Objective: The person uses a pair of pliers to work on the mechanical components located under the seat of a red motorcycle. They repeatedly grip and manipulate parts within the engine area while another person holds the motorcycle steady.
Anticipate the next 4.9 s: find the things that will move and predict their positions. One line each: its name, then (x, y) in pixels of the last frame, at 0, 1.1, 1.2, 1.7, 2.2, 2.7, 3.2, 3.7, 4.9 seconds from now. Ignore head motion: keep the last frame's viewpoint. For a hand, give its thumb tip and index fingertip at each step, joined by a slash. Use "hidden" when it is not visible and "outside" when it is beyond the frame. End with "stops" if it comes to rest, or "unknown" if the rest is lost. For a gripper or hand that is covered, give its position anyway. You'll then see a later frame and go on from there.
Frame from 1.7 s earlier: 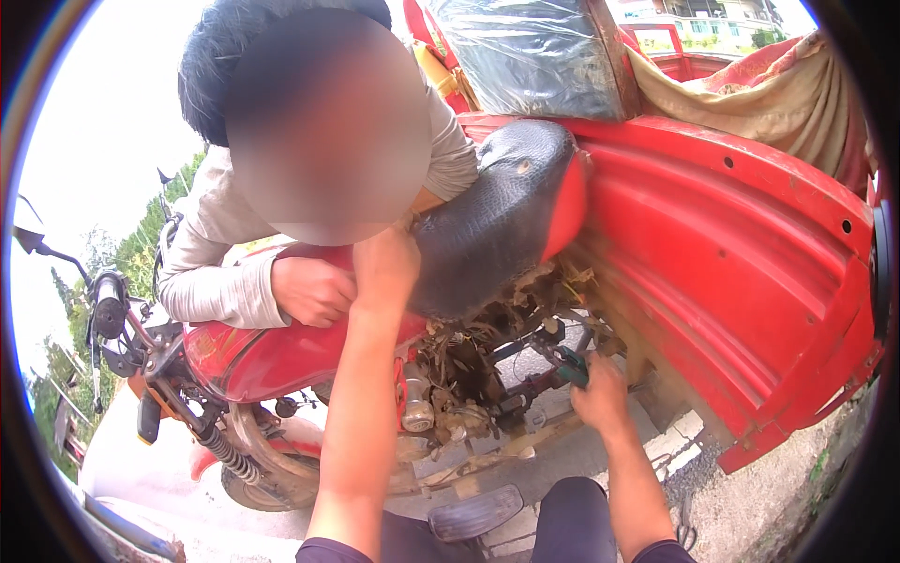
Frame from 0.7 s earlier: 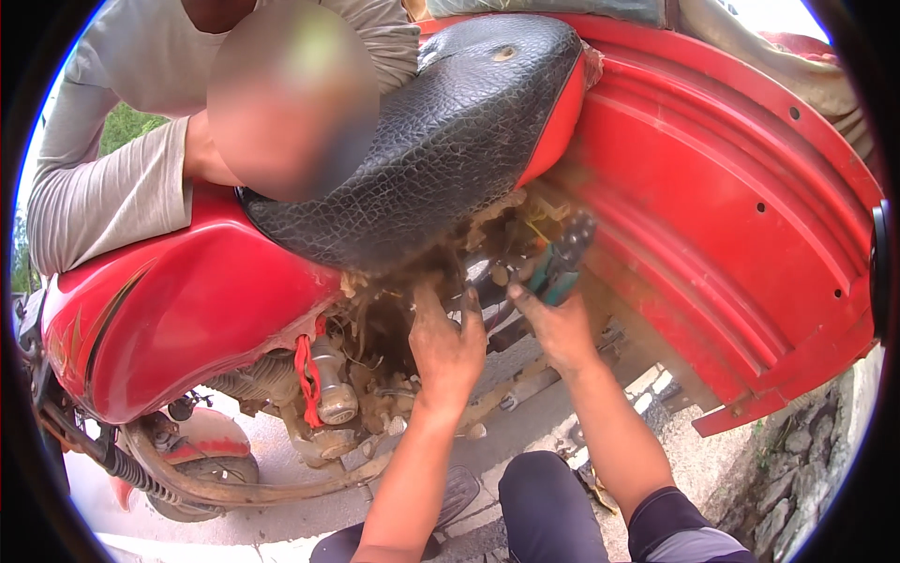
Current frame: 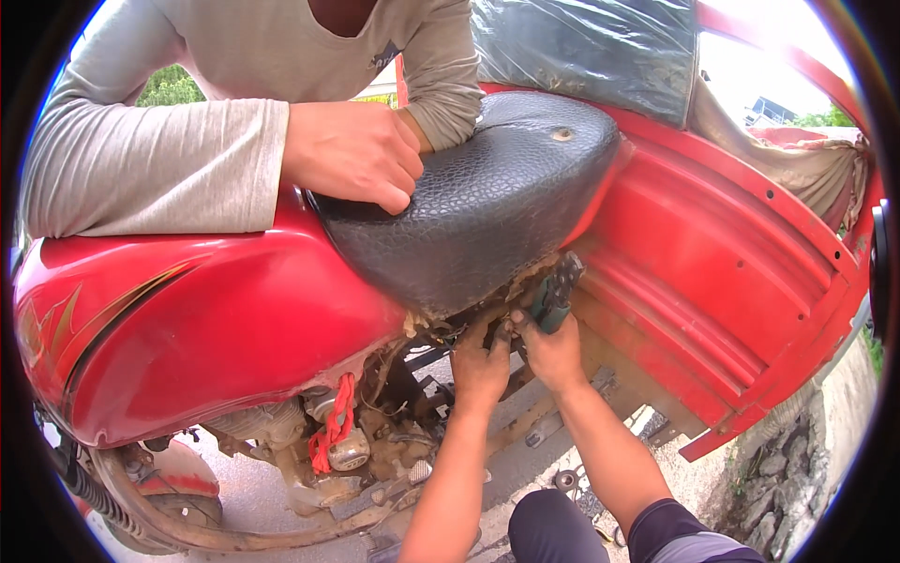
teal-handled wire stripper pliers: (555, 294) (534, 326) (534, 325) (531, 325) (526, 326) (526, 328) (520, 327) (525, 328) (545, 311)
left hand: (506, 326)/(501, 309) (497, 322)/(498, 312) (499, 322)/(496, 313) (500, 325)/(502, 313) (502, 323)/(503, 311) (504, 320)/(505, 310) (500, 327)/(503, 311) (505, 322)/(502, 311) (526, 316)/(516, 292)
right hand: (515, 313)/(522, 306) (526, 360)/(519, 344) (528, 365)/(521, 350) (521, 359)/(516, 351) (523, 357)/(518, 341) (519, 358)/(515, 338) (508, 353)/(509, 334) (522, 350)/(529, 325) (535, 330)/(556, 317)

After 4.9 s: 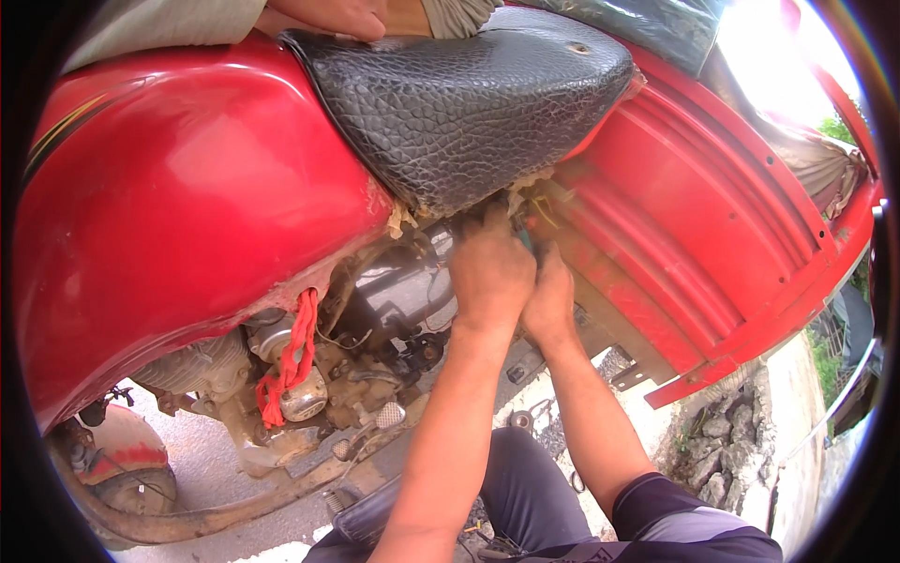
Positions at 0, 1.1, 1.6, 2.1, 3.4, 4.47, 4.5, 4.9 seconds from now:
teal-handled wire stripper pliers: (523, 235) (514, 258) (513, 248) (508, 246) (513, 248) (622, 408) (605, 420) (590, 418)
left hand: (506, 237)/(495, 210) (471, 250)/(467, 228) (482, 248)/(479, 228) (486, 247)/(480, 232) (493, 237)/(489, 227) (470, 270)/(457, 264) (469, 267)/(460, 264) (442, 250)/(456, 247)
right hand: (512, 255)/(533, 243) (517, 299)/(508, 278) (500, 288)/(496, 279) (491, 280)/(485, 267) (504, 274)/(505, 247) (595, 443)/(580, 416) (590, 454)/(573, 434) (568, 438)/(565, 426)

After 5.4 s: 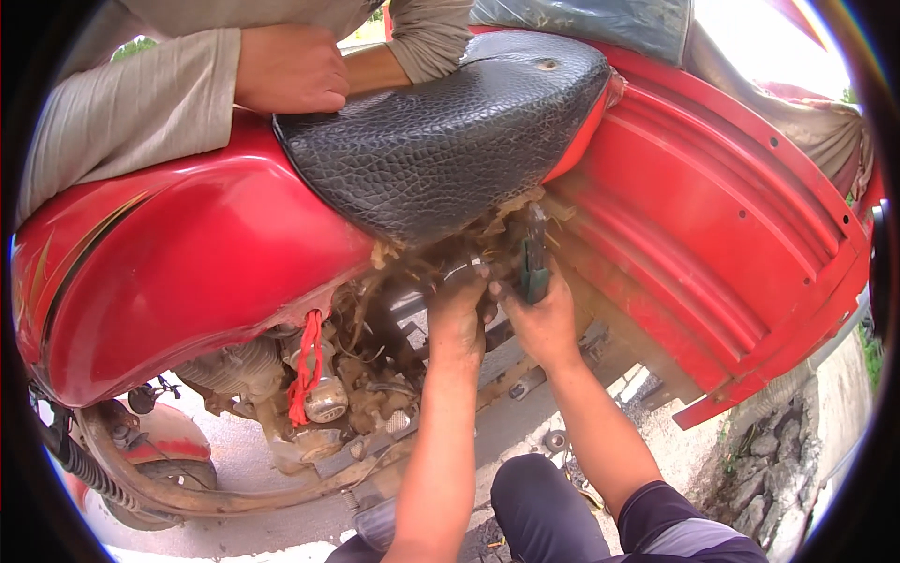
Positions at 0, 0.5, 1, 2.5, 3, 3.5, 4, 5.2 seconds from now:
teal-handled wire stripper pliers: (534, 258) (549, 240) (550, 250) (516, 271) (510, 276) (504, 274) (522, 272) (546, 255)
left hand: (481, 269)/(485, 267) (480, 276)/(477, 271) (487, 269)/(488, 253) (485, 267)/(486, 253) (482, 270)/(485, 253) (484, 265)/(481, 253) (503, 258)/(495, 261) (481, 274)/(493, 244)
right hand: (498, 283)/(515, 269) (508, 265)/(516, 252) (505, 276)/(517, 261) (500, 303)/(490, 290) (498, 309)/(490, 302) (503, 299)/(511, 285) (510, 288)/(511, 280) (504, 276)/(509, 278)

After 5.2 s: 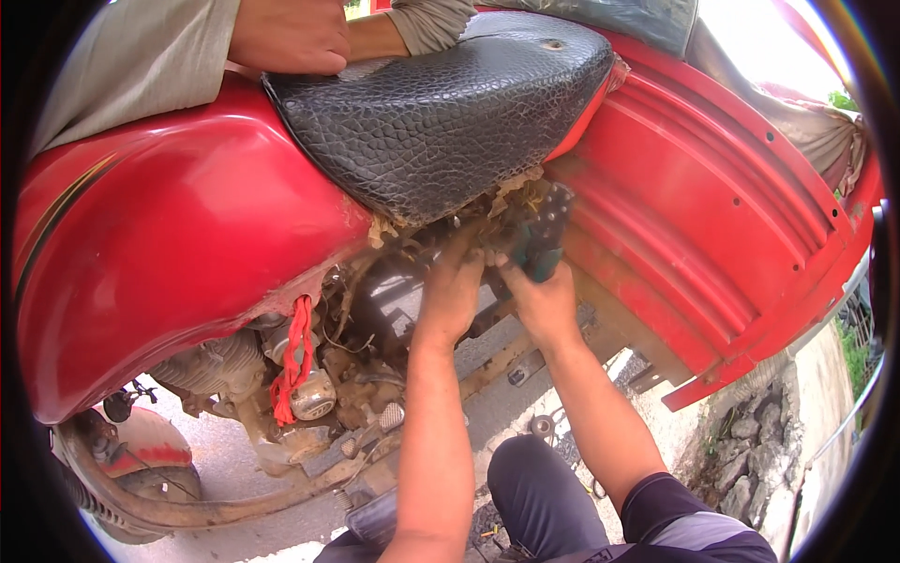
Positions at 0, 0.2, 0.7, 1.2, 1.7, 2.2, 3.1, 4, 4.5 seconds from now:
teal-handled wire stripper pliers: (543, 236) (536, 241) (542, 234) (523, 243) (507, 246) (501, 246) (504, 247) (500, 250) (495, 248)
left hand: (477, 255)/(488, 224) (472, 248)/(482, 225) (480, 245)/(475, 227) (458, 236)/(468, 223) (474, 240)/(474, 231) (471, 248)/(467, 239) (480, 247)/(477, 240) (476, 250)/(474, 240) (469, 254)/(469, 240)
right hand: (500, 258)/(504, 260) (499, 256)/(504, 258) (504, 249)/(503, 252) (495, 271)/(494, 270) (501, 281)/(492, 269) (492, 279)/(483, 269) (493, 280)/(483, 256) stops

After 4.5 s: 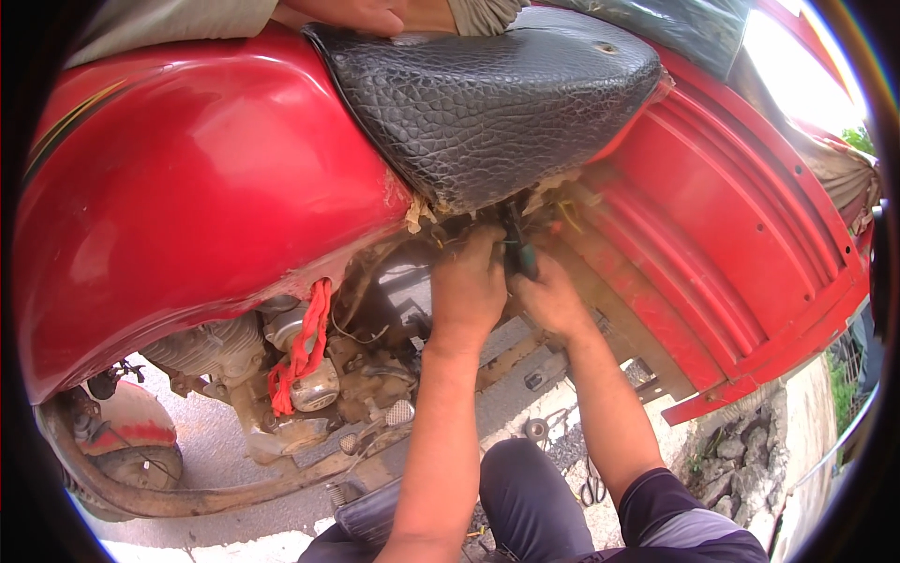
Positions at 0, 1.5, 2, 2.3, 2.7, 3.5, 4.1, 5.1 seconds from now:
teal-handled wire stripper pliers: (517, 246) (530, 246) (523, 244) (522, 246) (546, 233) (596, 249) (582, 229) (542, 240)
left hand: (495, 250)/(497, 235) (511, 244)/(507, 228) (504, 245)/(502, 232) (504, 245)/(503, 232) (528, 235)/(524, 207) (506, 255)/(505, 216) (499, 248)/(502, 218) (503, 225)/(504, 223)
right hand: (514, 279)/(508, 249) (510, 262)/(508, 256) (517, 267)/(520, 250) (516, 267)/(520, 247) (530, 242)/(552, 230) (553, 262)/(558, 254) (536, 235)/(544, 229) (513, 270)/(512, 259)

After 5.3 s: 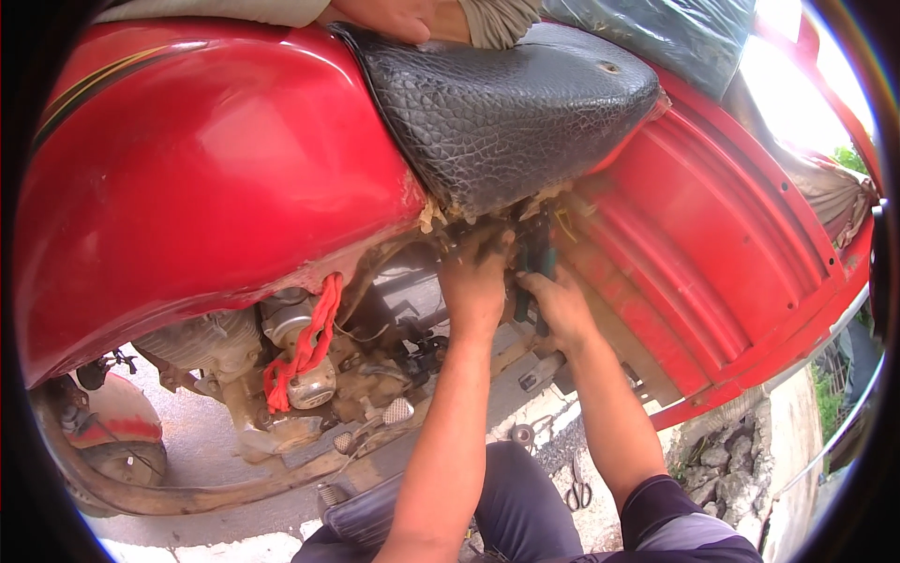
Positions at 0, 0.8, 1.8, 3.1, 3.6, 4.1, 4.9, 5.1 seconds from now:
teal-handled wire stripper pliers: (536, 253) (536, 247) (533, 249) (524, 250) (520, 253) (541, 250) (538, 484) (526, 499)
left hand: (500, 238)/(502, 228) (506, 244)/(509, 235) (511, 245)/(511, 239) (505, 251)/(503, 241) (506, 249)/(506, 241) (519, 247)/(511, 240) (475, 271)/(466, 244) (487, 267)/(479, 251)
right hand: (524, 273)/(518, 268) (520, 273)/(513, 263) (512, 267)/(505, 260) (515, 272)/(517, 254) (515, 274)/(521, 254) (538, 262)/(543, 246) (536, 490)/(557, 477) (527, 511)/(549, 482)

